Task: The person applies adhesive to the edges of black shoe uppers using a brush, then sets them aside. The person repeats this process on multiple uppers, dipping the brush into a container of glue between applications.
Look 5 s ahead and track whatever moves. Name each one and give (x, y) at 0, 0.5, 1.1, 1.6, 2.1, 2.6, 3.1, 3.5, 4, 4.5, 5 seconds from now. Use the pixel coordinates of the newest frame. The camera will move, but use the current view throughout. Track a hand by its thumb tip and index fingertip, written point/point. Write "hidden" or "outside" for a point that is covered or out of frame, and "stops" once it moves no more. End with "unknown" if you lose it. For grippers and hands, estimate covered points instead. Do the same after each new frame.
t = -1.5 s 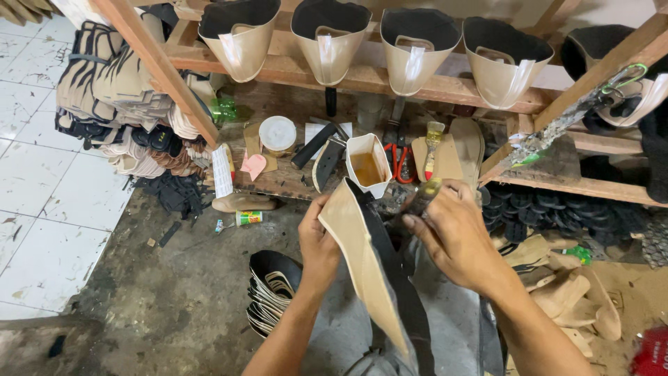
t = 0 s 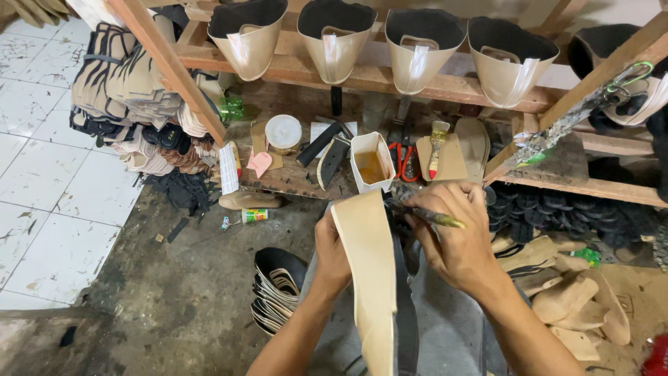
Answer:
glue brush with yellow-tipped handle: (426, 214) (430, 213) (439, 244) (442, 245) (482, 242) (492, 225) (475, 224) (474, 253) (453, 258) (373, 159) (431, 160)
beige shoe upper with black lining: (376, 277) (363, 277) (347, 263) (361, 269) (360, 266) (363, 263) (365, 262) (340, 255) (316, 240) (312, 261) (312, 237)
left hand: (369, 221)/(365, 203) (336, 202)/(340, 195) (303, 196)/(305, 177) (311, 204)/(309, 183) (379, 243)/(381, 235) (383, 247)/(387, 227) (386, 249)/(389, 221) (362, 230)/(366, 207) (338, 216)/(335, 199) (342, 250)/(334, 224) (345, 230)/(354, 237)
right hand: (411, 217)/(411, 200) (421, 236)/(415, 223) (411, 265)/(439, 213) (423, 272)/(438, 213) (453, 236)/(459, 216) (448, 222)/(455, 208) (437, 226)/(442, 209) (440, 257)/(441, 240) (428, 264)/(426, 245) (368, 168)/(381, 164) (415, 178)/(415, 169)

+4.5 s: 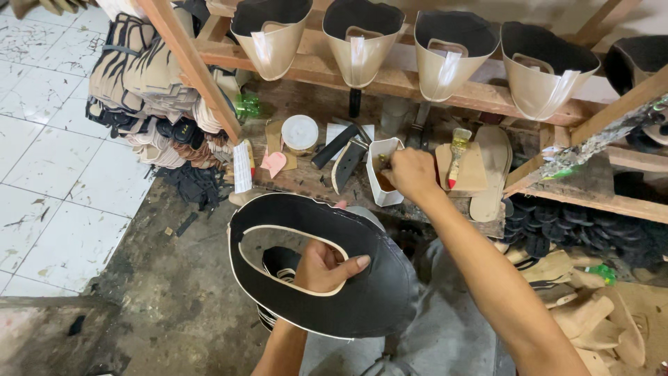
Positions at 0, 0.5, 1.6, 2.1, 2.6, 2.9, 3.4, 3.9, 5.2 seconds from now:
glue brush with yellow-tipped handle: (388, 163) (454, 170) (500, 221) (515, 234) (511, 245) (525, 227) (491, 272) (390, 158) (480, 260)
beige shoe upper with black lining: (324, 266) (326, 242) (315, 264) (328, 289) (322, 286) (324, 296) (322, 290) (320, 286) (354, 286)
left hand: (355, 257)/(348, 230) (360, 238)/(369, 245) (366, 243)/(363, 260) (380, 261)/(372, 284) (369, 251)/(366, 273) (363, 254)/(368, 265) (345, 238)/(362, 235) (343, 243)/(345, 254) (375, 244)/(371, 268)
right hand: (383, 172)/(396, 168) (436, 188)/(436, 179) (484, 250)/(473, 238) (475, 245)/(474, 227) (476, 261)/(474, 244) (476, 224)/(477, 208) (455, 277)/(453, 258) (385, 170)/(395, 161) (447, 274)/(448, 256)

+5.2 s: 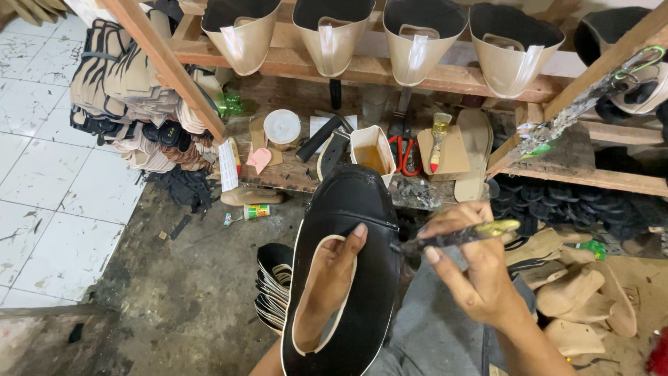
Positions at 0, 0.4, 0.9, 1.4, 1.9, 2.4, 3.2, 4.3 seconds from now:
glue brush with yellow-tipped handle: (457, 237) (487, 195) (505, 185) (470, 247) (452, 253) (428, 223) (404, 152) (500, 249)
beige shoe upper with black lining: (342, 274) (340, 283) (328, 269) (352, 268) (351, 269) (336, 252) (315, 250) (323, 210)
left hand: (361, 232)/(358, 254) (373, 254)/(377, 271) (367, 248)/(373, 252) (377, 232)/(377, 253) (371, 230)/(362, 260) (349, 225)/(345, 235) (347, 236)/(349, 219) (368, 225)/(361, 184)
right hand: (427, 253)/(426, 236) (448, 209)/(446, 193) (479, 191)/(481, 182) (435, 239)/(440, 224) (425, 260)/(424, 243) (408, 237)/(406, 226) (397, 170)/(403, 162) (455, 250)/(456, 232)

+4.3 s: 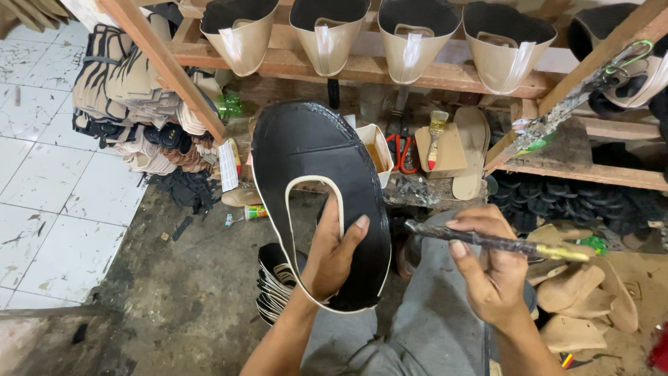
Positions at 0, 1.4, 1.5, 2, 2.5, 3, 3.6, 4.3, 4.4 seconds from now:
glue brush with yellow-tipped handle: (496, 242) (420, 263) (415, 274) (515, 262) (490, 259) outside outside (476, 223) (467, 217)
beige shoe upper with black lining: (322, 207) (339, 214) (345, 217) (300, 213) (365, 210) (656, 213) outside outside outside
left hand: (366, 221)/(359, 181) (354, 212)/(340, 186) (354, 211)/(339, 188) (339, 205)/(319, 180) (407, 215)/(400, 194) (334, 218)/(335, 200) (320, 230)/(321, 218) (293, 264)/(292, 263) (296, 271)/(294, 271)
right hand: (452, 244)/(453, 227) (412, 277)/(408, 259) (411, 288)/(407, 268) (463, 265)/(466, 240) (438, 286)/(505, 231) (633, 308)/outside outside (448, 223)/(497, 204) (443, 222)/(484, 200)

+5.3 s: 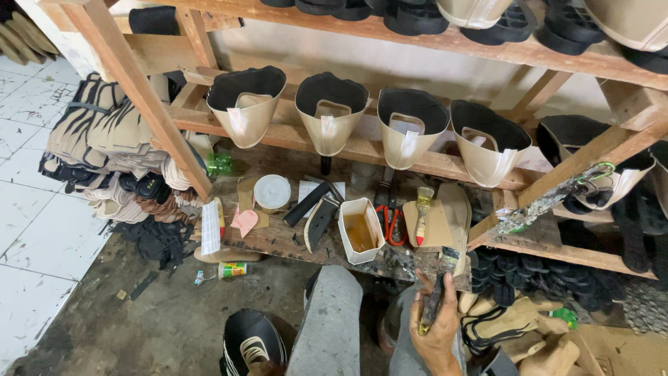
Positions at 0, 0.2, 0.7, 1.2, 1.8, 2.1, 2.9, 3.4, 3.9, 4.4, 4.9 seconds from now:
glue brush with yellow-tipped handle: (436, 292) (439, 291) (437, 291) (444, 290) (529, 305) (506, 320) (369, 215) (377, 213) (466, 237) (514, 306) (498, 320)
beige shoe upper with black lining: (254, 343) (256, 343) (265, 345) (264, 336) (420, 315) (402, 326) (290, 313) (295, 312) (312, 282) (326, 296) (327, 292)
left hand: (287, 344)/(281, 347) (290, 348)/(284, 351) (297, 344)/(288, 349) (257, 318)/(249, 325) (315, 308)/(336, 301) (358, 314)/(359, 313) (326, 293)/(332, 294) (312, 308)/(321, 303) (343, 308)/(353, 302) (375, 320)/(389, 309) (382, 325)/(394, 310)
right hand: (420, 296)/(451, 274) (422, 296)/(452, 275) (421, 295)/(451, 273) (428, 294)/(459, 274) (464, 309)/(541, 278) (471, 340)/(519, 279) (366, 227)/(369, 218) (374, 223)/(387, 216) (441, 246)/(442, 234) (463, 301)/(472, 284) (446, 308)/(453, 293)

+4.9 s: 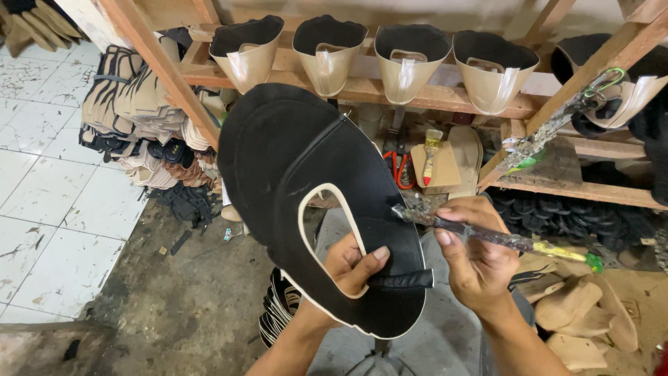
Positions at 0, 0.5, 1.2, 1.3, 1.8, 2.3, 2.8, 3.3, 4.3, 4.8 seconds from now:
glue brush with yellow-tipped handle: (491, 235) (471, 237) (451, 232) (446, 240) (426, 246) (437, 183) (365, 160) (433, 163) (422, 226) (419, 223)
beige shoe upper with black lining: (324, 211) (328, 210) (360, 247) (360, 270) (385, 290) (362, 283) (351, 284) (325, 288) (373, 285) (374, 287)
left hand: (383, 250)/(395, 238) (375, 246)/(386, 234) (359, 233)/(357, 202) (361, 230)/(364, 204) (353, 230)/(364, 207) (344, 224)/(341, 205) (332, 232)/(335, 228) (341, 228)/(341, 233) (360, 230)/(364, 219) (364, 229)/(368, 219)
right hand: (442, 229)/(447, 213) (437, 227)/(442, 213) (429, 246)/(426, 227) (429, 244)/(425, 223) (421, 247)/(411, 222) (415, 200)/(413, 189) (367, 173)/(376, 169) (412, 174)/(416, 170) (411, 235)/(409, 217) (406, 231)/(403, 215)

